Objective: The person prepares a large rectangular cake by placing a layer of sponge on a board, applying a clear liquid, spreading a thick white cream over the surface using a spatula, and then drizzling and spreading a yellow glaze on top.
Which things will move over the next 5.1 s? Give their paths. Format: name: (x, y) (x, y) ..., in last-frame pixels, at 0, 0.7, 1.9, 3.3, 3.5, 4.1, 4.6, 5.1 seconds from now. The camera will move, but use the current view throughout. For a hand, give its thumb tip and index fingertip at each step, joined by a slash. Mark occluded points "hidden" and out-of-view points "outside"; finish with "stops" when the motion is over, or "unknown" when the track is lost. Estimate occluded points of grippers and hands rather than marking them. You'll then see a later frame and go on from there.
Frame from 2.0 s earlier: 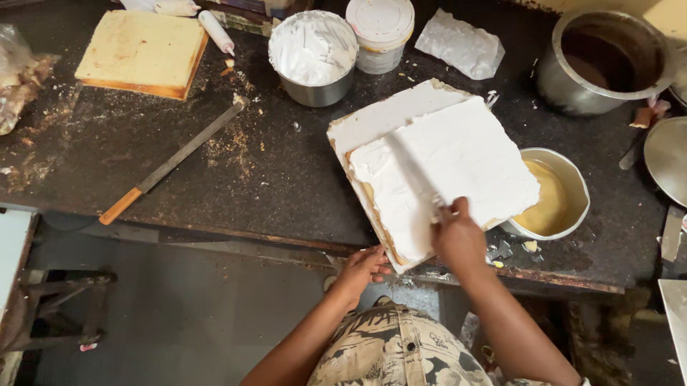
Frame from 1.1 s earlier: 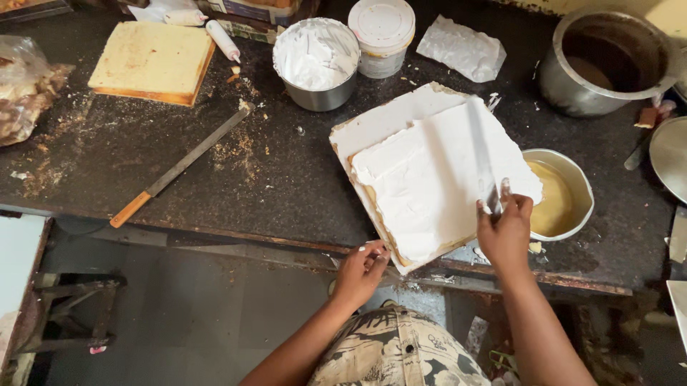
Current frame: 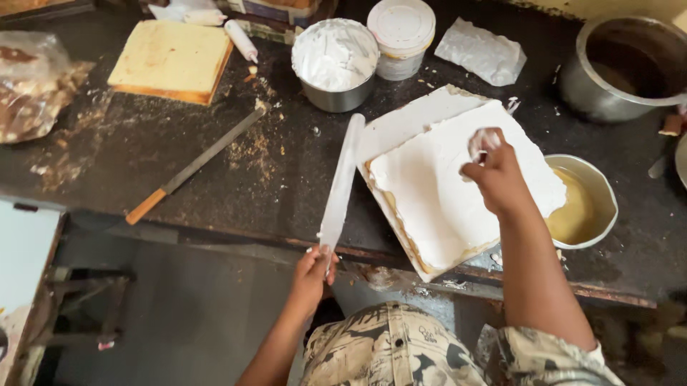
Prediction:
frosted rectangular cake on a white board: (456, 180) (456, 180) (441, 184) (405, 164) stops
metal icing spatula: (339, 193) (322, 116) (329, 94) stops
left hand: (328, 252)/(336, 263) (299, 147)/(305, 160) (342, 190)/(351, 197) (261, 207)/(259, 198) (191, 201)/(181, 192) (88, 170)/(70, 163) outside outside
right hand: (467, 167)/(476, 147) (416, 145)/(429, 129) (496, 214)/(518, 196) (345, 217)/(341, 189) (296, 208)/(291, 182) (225, 182)/(222, 155) (126, 172)/(131, 144) (43, 142)/(44, 141)

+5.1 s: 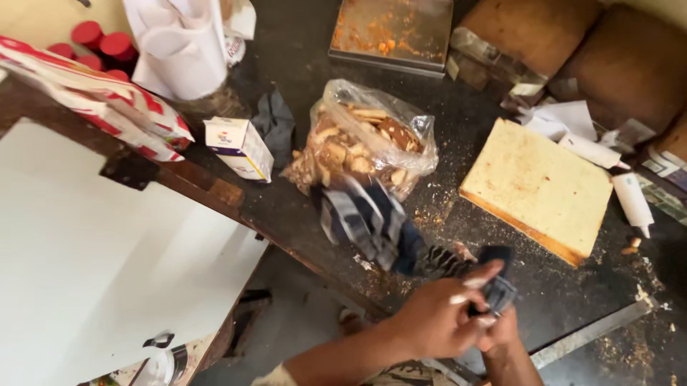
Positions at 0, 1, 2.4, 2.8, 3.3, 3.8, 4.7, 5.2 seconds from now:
dark striped cloth: (413, 247) (520, 318) (488, 256) hidden hidden hidden (445, 162) (445, 162)
left hand: (470, 306)/(474, 280) (507, 287)/(527, 293) (510, 279)/(505, 268) outside outside outside outside (336, 358)/(294, 325)
right hand: (501, 294)/(471, 271) (527, 322)/(537, 287) outside outside outside outside outside outside

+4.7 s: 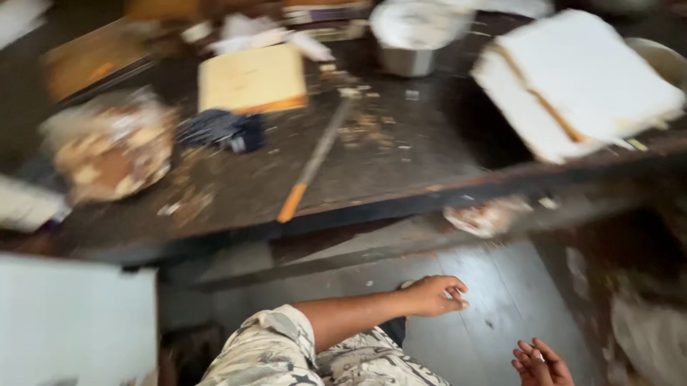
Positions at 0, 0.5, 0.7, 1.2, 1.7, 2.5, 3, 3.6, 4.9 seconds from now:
yellow glaze bottle: hidden outside outside outside (75, 276) outside outside outside outside
left hand: (467, 310)/(466, 293) (179, 292)/(132, 294) (13, 362)/outside outside (215, 252)/(194, 232) (489, 152)/(472, 106) (536, 112)/(502, 92) (503, 115)/(473, 103) (488, 121)/(470, 107)
right hand: (535, 346)/(535, 333) (349, 248)/(344, 242) (274, 251)/(263, 253) (169, 281)/(165, 281) (183, 248)/(165, 280) outside outside outside outside

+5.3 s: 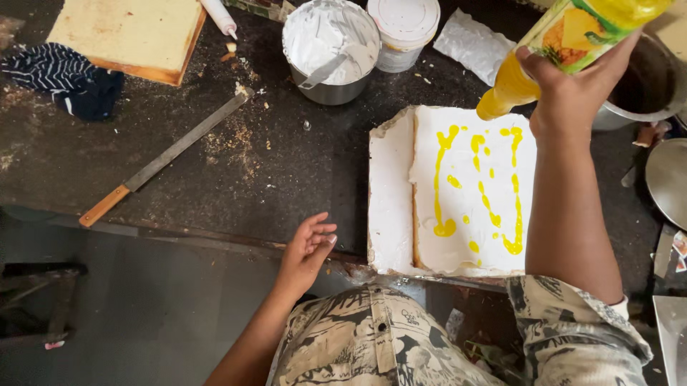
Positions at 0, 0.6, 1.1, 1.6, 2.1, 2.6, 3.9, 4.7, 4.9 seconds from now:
frosted rectangular cake on a white board: (459, 191) (459, 191) (459, 191) (459, 191) (459, 191) (459, 191) (441, 180) stops
metal icing spatula: (322, 72) (322, 72) (322, 72) (322, 72) (322, 72) (340, 109) (519, 203) (472, 231) (525, 217)
yellow glaze bottle: (569, 45) (571, 88) (615, 105) (458, 157) (83, 164) (93, 129) stops
left hand: (332, 240)/(327, 215) (339, 241)/(334, 217) (345, 235)/(340, 211) (370, 243)/(340, 184) (92, 153)/(56, 140) (100, 148)/(39, 136) (353, 201)/(381, 202) (368, 221)/(382, 215) (372, 251)/(384, 250)
right hand: (527, 65)/(602, 11) (521, 115)/(595, 79) (574, 128)/(667, 96) (485, 143)/(463, 129) (259, 116)/(279, 78) (351, 153)/(361, 131) (542, 253)/(544, 226) (504, 284)/(505, 264) (534, 274)/(548, 248)

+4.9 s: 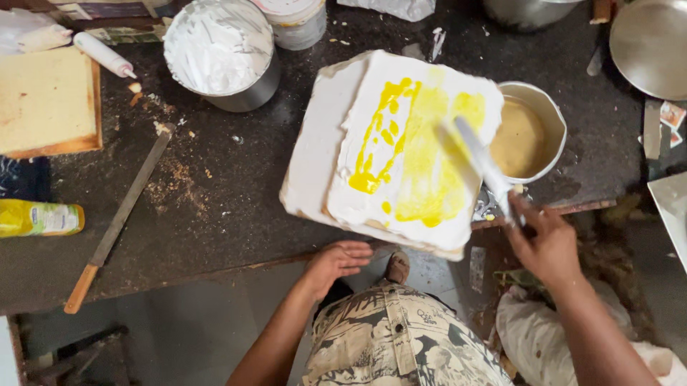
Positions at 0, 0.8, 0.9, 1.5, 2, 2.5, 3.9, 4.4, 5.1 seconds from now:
frosted rectangular cake on a white board: (401, 152) (401, 155) (399, 158) (420, 130) (382, 127) (428, 157) (410, 145) (396, 135) (399, 139)
metal icing spatula: (485, 166) (492, 177) (485, 187) (535, 231) (491, 237) (505, 210) (460, 205) (425, 205) (421, 223)
left hand: (347, 248)/(361, 241) (341, 237)/(348, 235) (347, 240)/(352, 239) (394, 213)/(425, 228) (383, 264)/(391, 260) (340, 199)/(345, 184) (370, 237)/(377, 236) (337, 221)/(346, 220) (378, 239)/(383, 241)
right hand: (508, 223)/(514, 192) (514, 235)/(515, 210) (499, 235)/(504, 219) (515, 291)/(537, 263) (470, 293)/(491, 271) (488, 258)/(505, 238) (463, 256)/(475, 232) (430, 249)/(446, 228) (437, 277)/(438, 247)

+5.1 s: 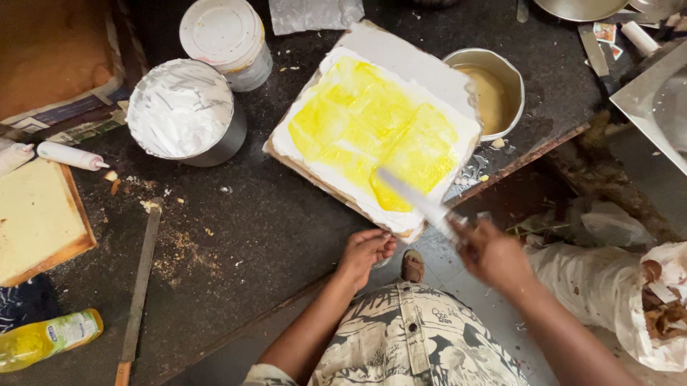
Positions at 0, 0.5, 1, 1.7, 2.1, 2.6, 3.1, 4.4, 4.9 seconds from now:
frosted rectangular cake on a white board: (374, 134) (378, 138) (373, 145) (373, 148) (375, 148) (382, 146) (389, 148) (381, 131) (383, 132)
metal icing spatula: (424, 206) (463, 195) (467, 156) (430, 177) (432, 193) (472, 182) (445, 177) (434, 172) (419, 187)
left hand: (386, 235)/(392, 236) (308, 223)/(331, 222) (325, 235)/(336, 230) (353, 246)/(359, 244) (366, 247)/(373, 247) (350, 239)/(363, 238) (346, 240)/(352, 242) (388, 248)/(393, 231) (343, 232)/(355, 232)
right hand: (456, 252)/(447, 223) (483, 243)/(486, 211) (475, 213)/(479, 183) (449, 228)/(458, 217) (465, 237)/(465, 214) (482, 227)/(490, 200) (468, 218)/(470, 206) (458, 217)/(459, 188) (443, 223)/(444, 202)

